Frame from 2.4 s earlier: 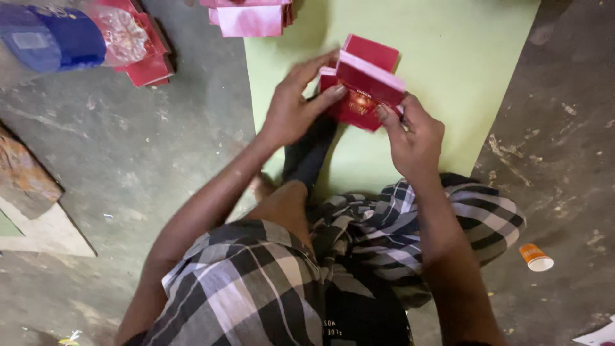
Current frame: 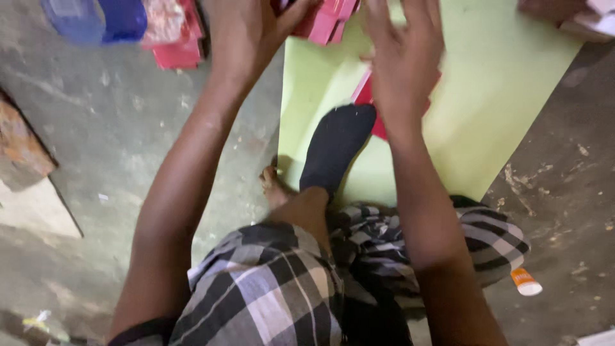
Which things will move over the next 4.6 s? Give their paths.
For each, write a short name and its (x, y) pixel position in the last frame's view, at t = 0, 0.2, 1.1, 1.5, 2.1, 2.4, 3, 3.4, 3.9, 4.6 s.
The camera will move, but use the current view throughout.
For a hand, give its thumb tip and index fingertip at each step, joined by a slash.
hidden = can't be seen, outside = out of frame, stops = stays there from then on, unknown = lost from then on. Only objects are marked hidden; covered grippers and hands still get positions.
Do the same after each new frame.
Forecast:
bundle of red gold-printed box blanks: hidden hidden (395, 96) (402, 96) (414, 95) (404, 90) (418, 79) (425, 75) (426, 79) (417, 84)
right hand: (377, 17)/(383, 10) (421, 101)/(416, 114) (378, 133)/(373, 148) (380, 137)/(380, 150) (384, 138)/(390, 141) (390, 143)/(386, 135) (400, 134)/(396, 127) (404, 132)/(401, 124) (404, 133)/(401, 127) (403, 135)/(398, 130)

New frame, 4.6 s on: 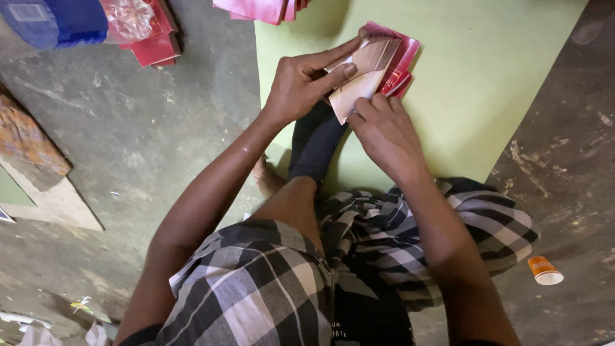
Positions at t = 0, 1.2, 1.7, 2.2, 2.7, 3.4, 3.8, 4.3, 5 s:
bundle of red gold-printed box blanks: (363, 75) (352, 80) (351, 81) (345, 83) (342, 83) (338, 85) (336, 86) (335, 87) (337, 72)
left hand: (349, 66)/(355, 38) (350, 65)/(357, 38) (349, 65)/(357, 40) (349, 69)/(355, 44) (353, 68)/(356, 41) (352, 68)/(357, 41) (351, 67)/(354, 40) (352, 70)/(354, 38) (346, 114)/(353, 101)
right hand: (358, 127)/(354, 122) (351, 130)/(349, 126) (347, 131)/(345, 127) (344, 131)/(341, 127) (341, 132)/(336, 126) (338, 135)/(336, 131) (335, 135)/(333, 130) (334, 136)/(332, 129) (359, 131)/(359, 141)

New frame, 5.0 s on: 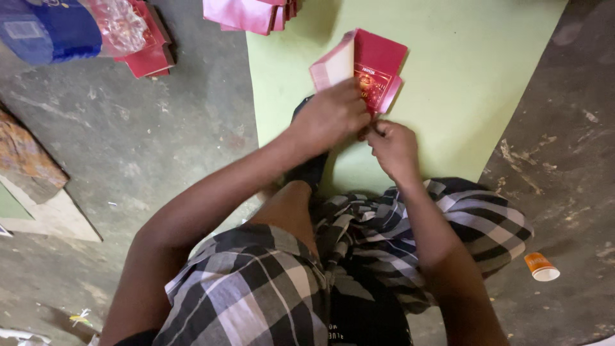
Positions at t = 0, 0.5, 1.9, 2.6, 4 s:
bundle of red gold-printed box blanks: (342, 69) (364, 71) (365, 74) (363, 74) (356, 78)
left hand: (353, 111)/(361, 97) (366, 76)/(354, 11) (357, 66)/(364, 38) (361, 60)/(368, 34) (361, 53)/(366, 27)
right hand: (366, 129)/(365, 140) (361, 133)/(358, 125) (361, 129)/(360, 125) (357, 131)/(356, 127) (348, 132)/(347, 128)

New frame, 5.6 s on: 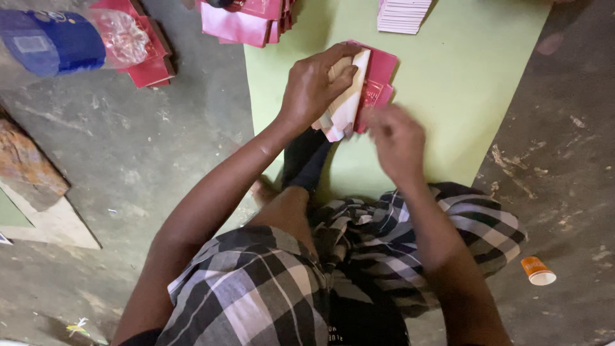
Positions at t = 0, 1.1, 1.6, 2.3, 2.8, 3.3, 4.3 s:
bundle of red gold-printed box blanks: (346, 91) (405, 26) outside hidden hidden hidden hidden
tall pile of red box blanks: (247, 19) (247, 19) (247, 19) outside outside outside outside
small black case: (219, 3) outside outside outside stops
clear plastic bottle with blue label: (60, 41) (60, 41) (60, 41) (60, 41) (60, 41) (60, 41) (89, 38)
left hand: (354, 70)/(359, 45) outside outside (273, 6)/outside (268, 10)/outside (247, 35)/(228, 17) (171, 53)/(170, 54)
right hand: (365, 112)/(364, 118) (448, 44)/(455, 19) outside outside outside outside (219, 53)/(195, 6)

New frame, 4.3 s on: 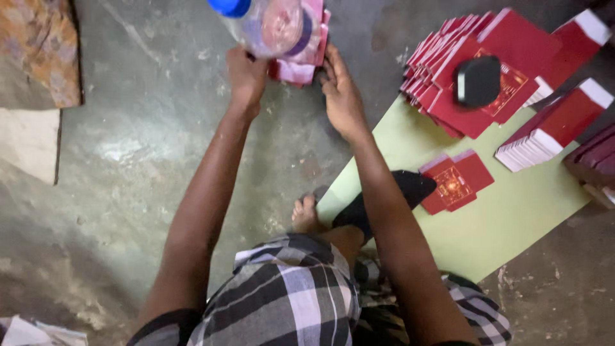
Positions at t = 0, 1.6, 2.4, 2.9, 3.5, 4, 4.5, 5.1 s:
thin stack of red gold-printed box blanks: (454, 183) (454, 183) (454, 183) (454, 183) (454, 183) (454, 183) (454, 183) (414, 175)
tall pile of red box blanks: (471, 79) (471, 79) (451, 84) (430, 83) (417, 75) (282, 32) (258, 26) (239, 17)
small black case: (478, 82) (478, 82) (456, 87) (425, 79) (405, 74) (274, 19) (244, 11) (228, 10)
clear plastic bottle with blue label: (274, 24) (184, 3) (144, 4) stops
short pile of red box blanks: (298, 53) (215, 24) (187, 40) stops
left hand: (273, 47)/(268, 45) (181, 12)/(165, 5) (445, 65)/(418, 21) (419, 67)/(405, 31) (399, 62)/(391, 28) (257, 1)/outside (227, 6)/outside (346, 154)/(349, 141)
right hand: (323, 79)/(331, 32) (215, 56)/outside (467, 112)/(456, 94) (462, 86)/(442, 72) (456, 86)/(433, 70) outside (314, 8)/(310, 7) (422, 189)/(428, 184)

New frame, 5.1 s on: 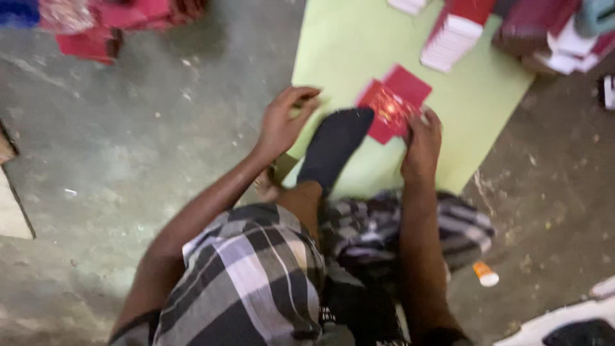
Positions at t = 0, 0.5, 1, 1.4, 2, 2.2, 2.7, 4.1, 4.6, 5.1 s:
thin stack of red gold-printed box blanks: (392, 106) (396, 105) (384, 116) (614, 129) outside hidden hidden hidden hidden hidden
stack of narrow red and white cards: (456, 31) (456, 31) (456, 31) (456, 31) (456, 31) (456, 31) (461, 12) (431, 30) (448, 163) (428, 165)
left hand: (311, 107)/(310, 93) (369, 105)/(379, 84) (351, 108)/(356, 91) (383, 126)/(387, 96) (337, 175)/(339, 161) (337, 174)/(336, 164) (441, 28)/(455, 22) (422, 58)/(425, 58) (437, 161)/(437, 132) (424, 164)/(421, 136)
right hand: (406, 118)/(412, 112) (389, 117)/(405, 102) (376, 124)/(390, 107) (584, 155)/(582, 157) outside outside (395, 156)/(391, 148) (345, 162)/(345, 148) (386, 223)/(381, 198) (341, 230)/(342, 223)

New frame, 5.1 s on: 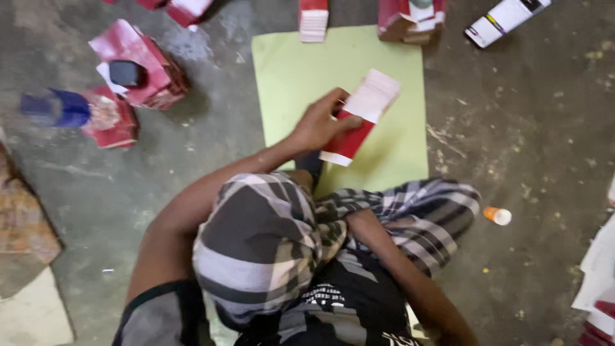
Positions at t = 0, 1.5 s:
stack of narrow red and white cards: (360, 117) (327, 116)
left hand: (359, 120)/(350, 106) (312, 132)/(315, 118)
right hand: (347, 232)/(346, 227) (330, 140)/(349, 117)

